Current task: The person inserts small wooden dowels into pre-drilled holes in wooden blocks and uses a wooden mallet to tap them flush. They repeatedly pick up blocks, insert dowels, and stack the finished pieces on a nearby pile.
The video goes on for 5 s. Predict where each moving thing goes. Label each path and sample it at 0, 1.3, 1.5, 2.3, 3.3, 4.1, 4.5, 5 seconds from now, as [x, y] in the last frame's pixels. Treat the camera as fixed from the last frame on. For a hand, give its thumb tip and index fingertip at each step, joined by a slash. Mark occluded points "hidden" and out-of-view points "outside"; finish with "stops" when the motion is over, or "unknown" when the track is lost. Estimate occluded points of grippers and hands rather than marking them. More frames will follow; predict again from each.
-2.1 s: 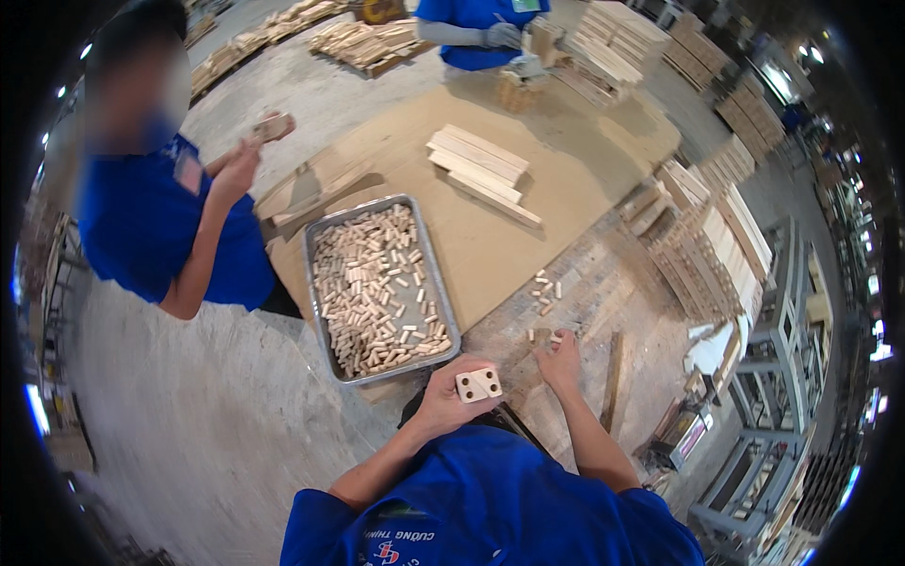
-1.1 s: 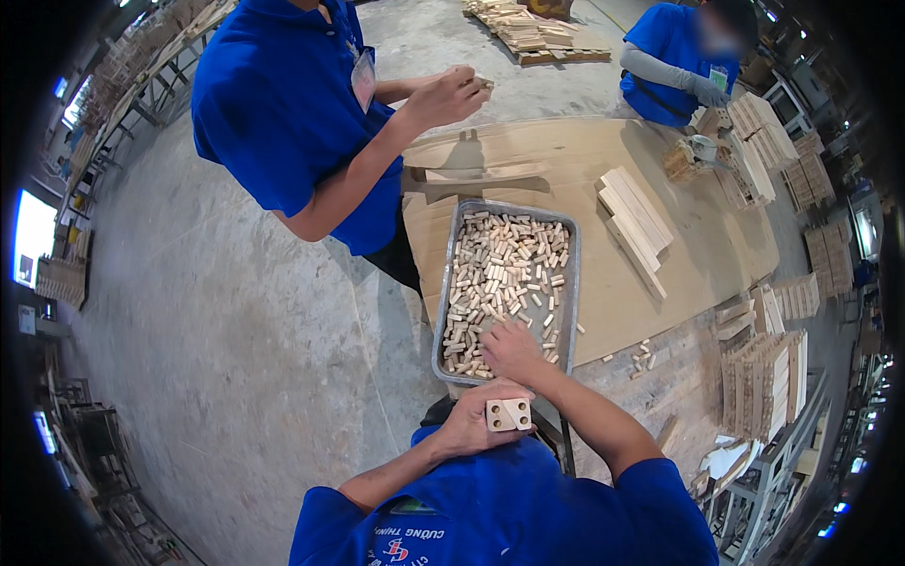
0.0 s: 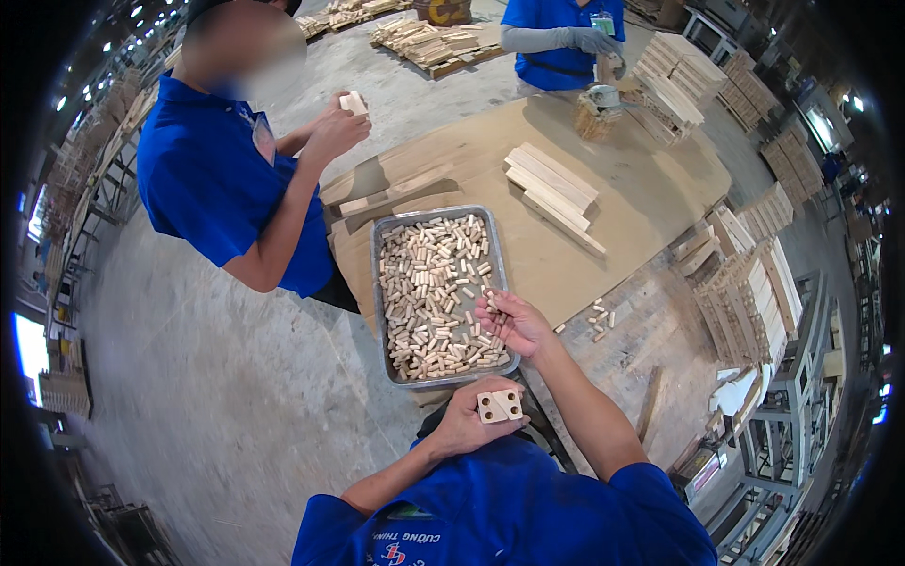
pair of drilled wooden blocks: [499, 406] [597, 402] [603, 396] [630, 415] [639, 436] [636, 432] stops
handful of small wooden dowels: [495, 310] [615, 330] [621, 329] [684, 408] [669, 430] [669, 428] [683, 446] [674, 447]
left hand: [523, 423]/[521, 392] [609, 421]/[613, 395] [612, 415]/[616, 390] [637, 432]/[645, 409] [637, 446]/[655, 423] [638, 443]/[653, 420] stops
right hand: [496, 296]/[487, 291] [617, 321]/[611, 325] [625, 318]/[618, 322] [680, 411]/[680, 407] [673, 450]/[677, 439] [670, 435]/[676, 431] [688, 441]/[684, 431] [670, 442]/[667, 438]

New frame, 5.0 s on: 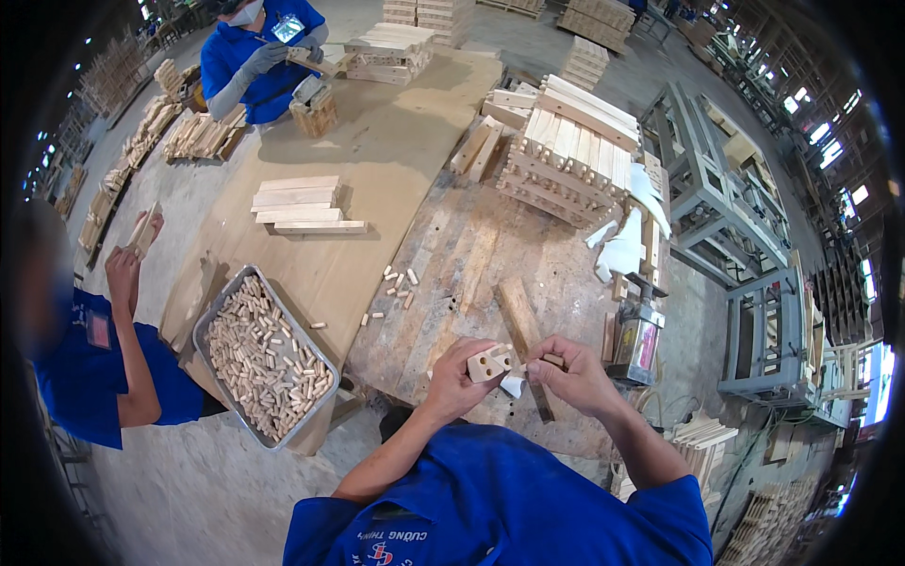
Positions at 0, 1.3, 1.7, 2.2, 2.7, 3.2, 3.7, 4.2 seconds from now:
pair of drilled wooden blocks: [489, 365] [497, 360] [497, 364] [496, 363] [495, 356] [494, 359] [491, 358] [457, 332]
handful of small wooden dowels: [542, 364] [559, 360] [506, 353] [508, 352] [513, 344] [506, 348] [503, 346] [467, 316]
left hand: [499, 377]/[495, 345] [507, 368]/[500, 338] [512, 372]/[504, 340] [510, 371]/[503, 337] [506, 364]/[498, 334] [508, 367]/[497, 334] [504, 362]/[493, 332] [481, 339]/[470, 313]
right hand: [529, 363]/[528, 359] [555, 369]/[550, 354] [516, 365]/[513, 355] [525, 359]/[514, 346] [544, 363]/[548, 348] [514, 367]/[512, 357] [510, 362]/[514, 353] [531, 377]/[545, 352]

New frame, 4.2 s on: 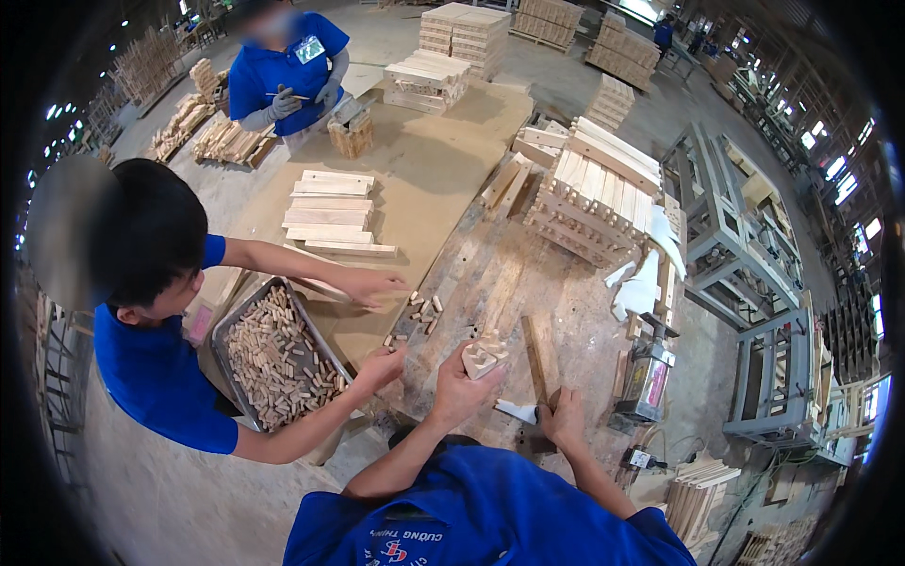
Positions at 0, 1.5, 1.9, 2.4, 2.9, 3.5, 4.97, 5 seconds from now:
pair of drilled wooden blocks: [481, 359] [526, 399] [463, 373] [457, 379] [378, 429] [445, 396] [452, 390] [454, 390]
wooden mallet stick: [543, 368] [487, 381] stops
small flat white piece: [518, 412] [518, 412] [518, 412] [518, 412] [518, 412] [473, 371] [430, 361] [439, 360]
left hand: [503, 368]/[494, 343] [473, 356]/[500, 360] [431, 403]/[438, 394] [474, 388]/[453, 355] [405, 425]/[388, 408] [462, 399]/[452, 376] [470, 392]/[460, 369] [472, 394]/[462, 371]
right hand: [543, 409]/[559, 386] [507, 422]/[522, 380] [450, 390]/[461, 364] [443, 396]/[453, 372] [523, 396]/[523, 378] [490, 389]/[492, 383] [465, 382]/[456, 376] [469, 381]/[461, 376]

